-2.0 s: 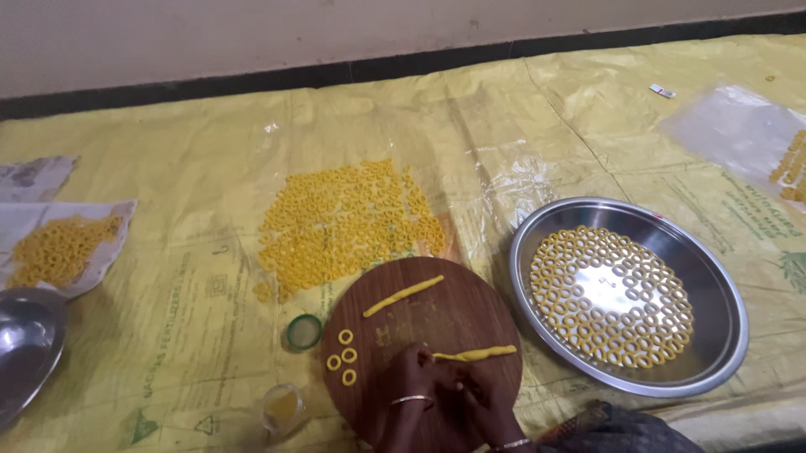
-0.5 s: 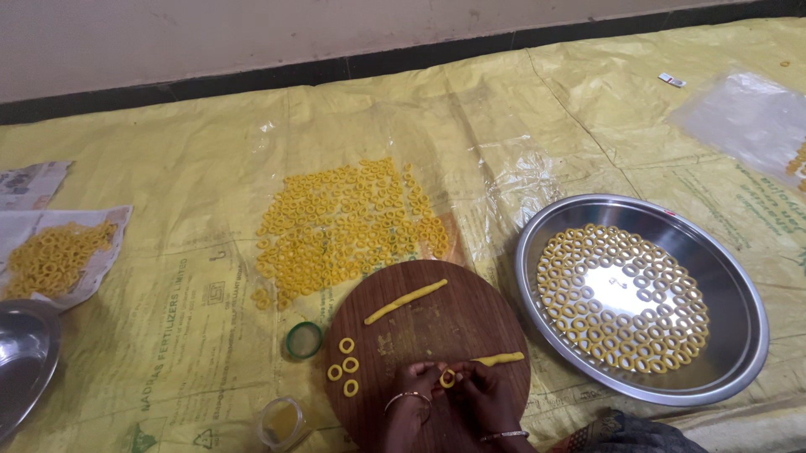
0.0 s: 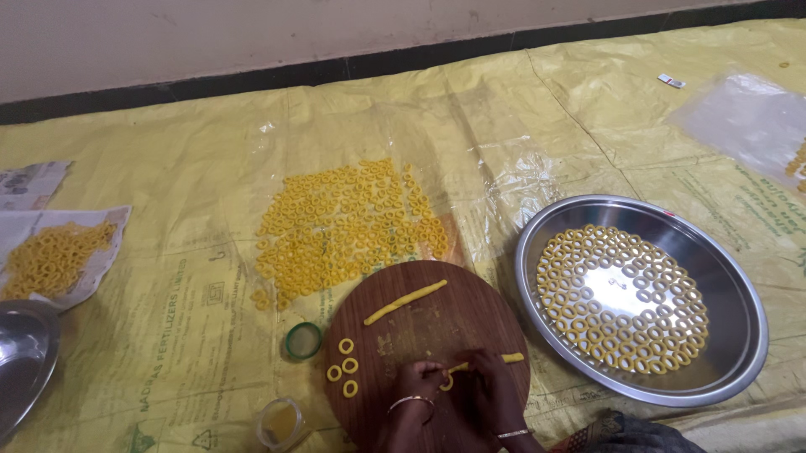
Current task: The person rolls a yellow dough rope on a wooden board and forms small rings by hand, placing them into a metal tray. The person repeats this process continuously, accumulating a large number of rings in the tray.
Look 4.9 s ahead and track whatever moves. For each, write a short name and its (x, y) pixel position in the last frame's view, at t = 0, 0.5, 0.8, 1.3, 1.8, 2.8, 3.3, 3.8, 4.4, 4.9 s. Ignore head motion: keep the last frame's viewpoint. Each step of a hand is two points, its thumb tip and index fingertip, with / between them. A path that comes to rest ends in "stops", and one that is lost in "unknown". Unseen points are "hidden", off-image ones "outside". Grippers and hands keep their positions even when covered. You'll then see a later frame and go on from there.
yellow dough rope: (489, 361) (509, 355) stops
small yellow dough ring: (446, 381) (441, 373) (438, 369) (433, 361) (449, 364) (458, 368) stops
left hand: (445, 373)/(445, 370) (445, 370)/(440, 366) (443, 370)/(436, 366) (430, 352)/(432, 349) (450, 360)/(448, 352) (452, 354)/(456, 349) (448, 352)/(449, 350) (453, 360)/(452, 359) (452, 360)/(450, 350) (452, 361)/(451, 359)
right hand: (474, 376)/(462, 358) (454, 387)/(448, 369) (454, 385)/(448, 373) (454, 381)/(452, 366) (456, 369)/(455, 361) (468, 363)/(460, 358) stops

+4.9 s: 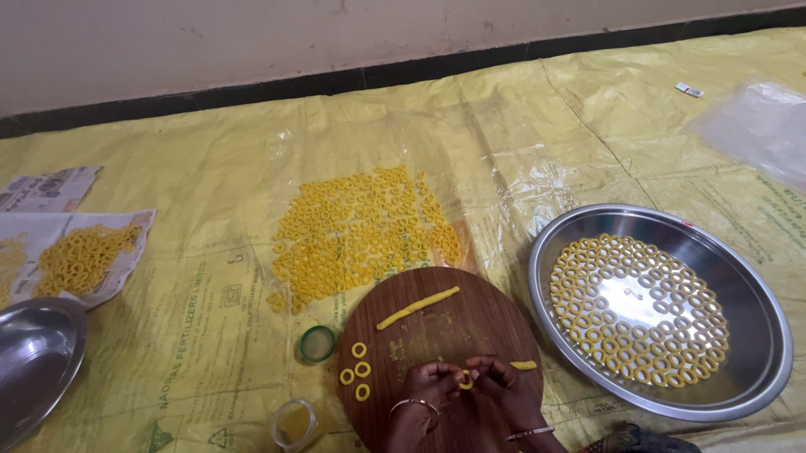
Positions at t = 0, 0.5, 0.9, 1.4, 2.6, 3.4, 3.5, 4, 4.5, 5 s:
yellow dough rope: (521, 365) (521, 365) (521, 365) (521, 365) (521, 365) (521, 365) (521, 365) (519, 369) (483, 364) (476, 375)
small yellow dough ring: (465, 380) (467, 379) (467, 379) (467, 381) (462, 370) (389, 423) (384, 420) (366, 425) (366, 425) hidden
left hand: (461, 374)/(460, 371) (461, 373)/(458, 362) (460, 373)/(458, 362) (464, 373)/(462, 370) (461, 366)/(454, 353) (336, 354)/(347, 347) (333, 354)/(343, 348) (334, 349)/(351, 344) (346, 346)/(364, 343) (352, 345)/(370, 344)
right hand: (476, 375)/(470, 364) (477, 374)/(469, 365) (478, 373)/(470, 364) (478, 374)/(470, 364) (485, 367)/(474, 362) (402, 414)/(400, 402) (399, 419)/(400, 409) (446, 401)/(438, 387) (482, 384)/(472, 365) (442, 424)/(437, 384)

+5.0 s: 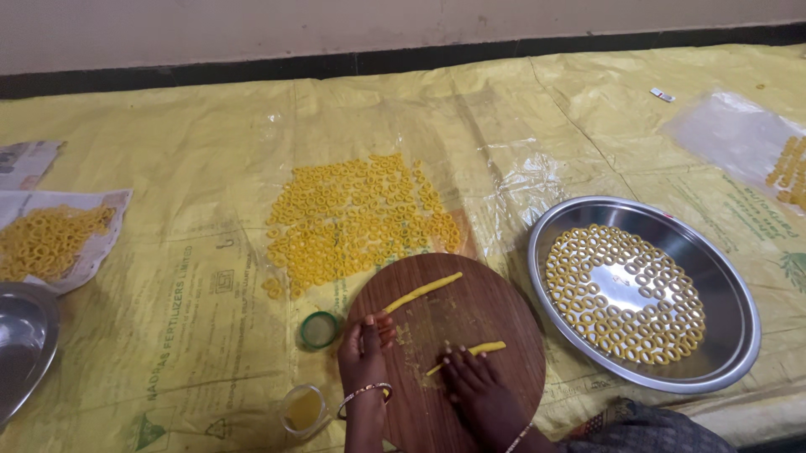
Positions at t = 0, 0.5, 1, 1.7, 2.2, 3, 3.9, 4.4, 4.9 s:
yellow dough rope: (469, 352) (469, 342) (469, 339) (465, 332) (468, 345) (466, 331) (472, 348) stops
left hand: (369, 316)/(384, 315) (376, 315)/(390, 315) (388, 317)/(401, 318) (391, 315)/(404, 318) (397, 315)/(409, 318) (400, 317)/(411, 321) (408, 319)/(416, 322) stops
right hand: (450, 392)/(445, 354) (444, 381)/(438, 344) (445, 368)/(441, 332) (439, 367)/(433, 332) (451, 388)/(449, 349) (443, 354)/(444, 318) (458, 383)/(460, 345) (461, 385)/(463, 346) (466, 382)/(468, 344)

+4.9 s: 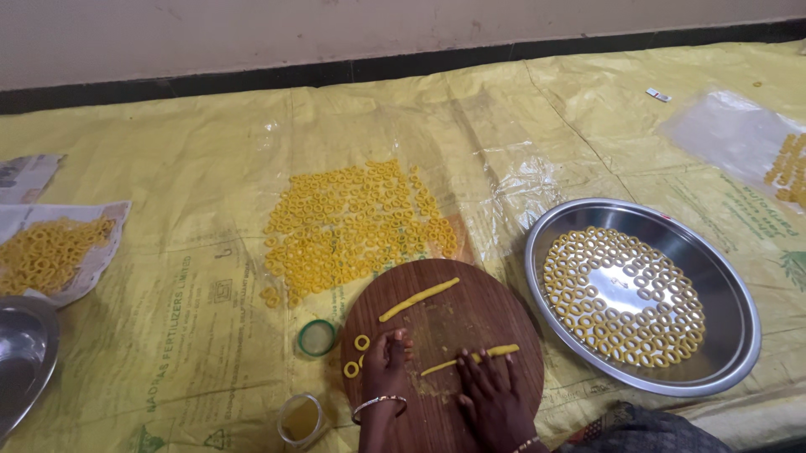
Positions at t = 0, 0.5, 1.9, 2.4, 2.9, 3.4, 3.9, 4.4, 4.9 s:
yellow dough rope: (472, 359) (475, 355) (479, 355) (476, 347) (480, 347) (482, 342) (490, 341) stops
left hand: (400, 336)/(406, 335) (401, 334)/(406, 334) (423, 347)/(419, 347) (441, 374)/(437, 350) (452, 359)/(447, 359) (451, 356)/(444, 362) (451, 359)/(450, 359) (452, 357)/(453, 358) (449, 362)/(447, 359)
right hand: (460, 396)/(462, 356) (464, 391)/(464, 352) (462, 392)/(460, 355) (491, 357)/(484, 329) (463, 383)/(466, 376) (467, 383)/(465, 372) (474, 365)/(469, 355) (471, 365)/(464, 358) (467, 365)/(460, 361)

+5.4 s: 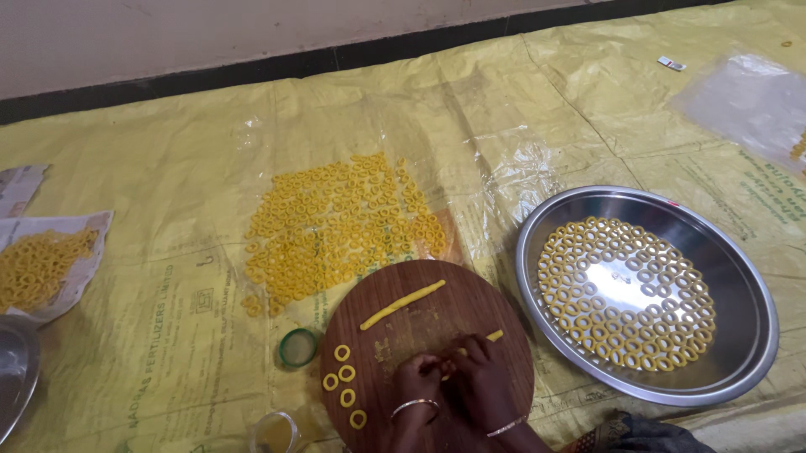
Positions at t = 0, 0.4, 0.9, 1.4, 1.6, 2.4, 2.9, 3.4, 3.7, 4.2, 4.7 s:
small yellow dough ring: (447, 372) (436, 367) (435, 363) (434, 354) (447, 362) (449, 371) stops
left hand: (444, 365)/(441, 360) (439, 366)/(435, 359) (430, 363)/(428, 361) (431, 348)/(429, 343) (443, 353)/(442, 351) (445, 363)/(445, 362) (445, 362)/(443, 350) (442, 361)/(443, 359) (444, 363)/(443, 362) (446, 365)/(442, 362) (449, 365)/(442, 346)
right hand: (455, 376)/(449, 355) (446, 377)/(443, 364) (445, 376)/(444, 365) (453, 365)/(450, 355) (453, 362)/(449, 357) (457, 368)/(453, 361) (461, 363)/(455, 359) stops

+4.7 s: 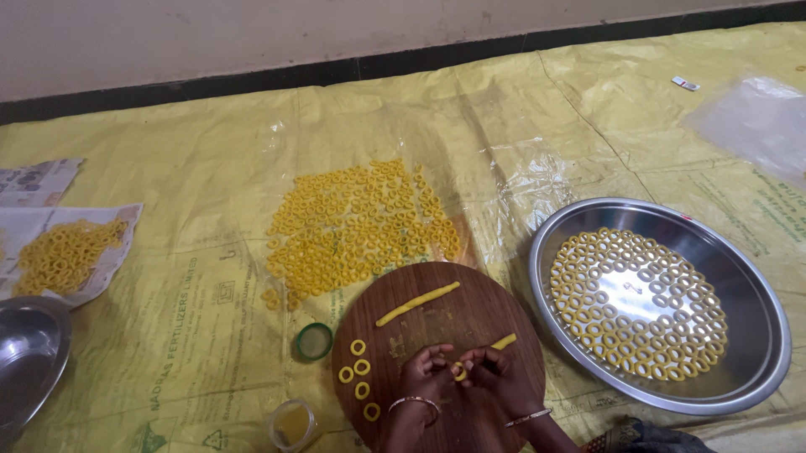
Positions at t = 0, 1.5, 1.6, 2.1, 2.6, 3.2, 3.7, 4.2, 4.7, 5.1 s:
small yellow dough ring: (460, 371) (456, 363) (457, 362) (456, 365) (459, 366) (459, 361) (455, 371) (455, 369) (456, 373) (396, 371)
left hand: (457, 368)/(451, 350) (449, 359)/(445, 347) (450, 359)/(448, 350) (452, 362)/(447, 350) (449, 362)/(453, 361) (452, 360)/(448, 348) (456, 372)/(448, 350) (451, 366)/(451, 368) (453, 364)/(452, 369) (338, 333)/(345, 329)
right hand: (470, 363)/(463, 358) (474, 363)/(467, 357) (474, 364)/(468, 357) (472, 364)/(465, 358) (476, 362)/(467, 357) (477, 360)/(467, 355) (466, 369)/(465, 360) (469, 366)/(462, 364) (470, 370)/(463, 368) (409, 365)/(406, 359)

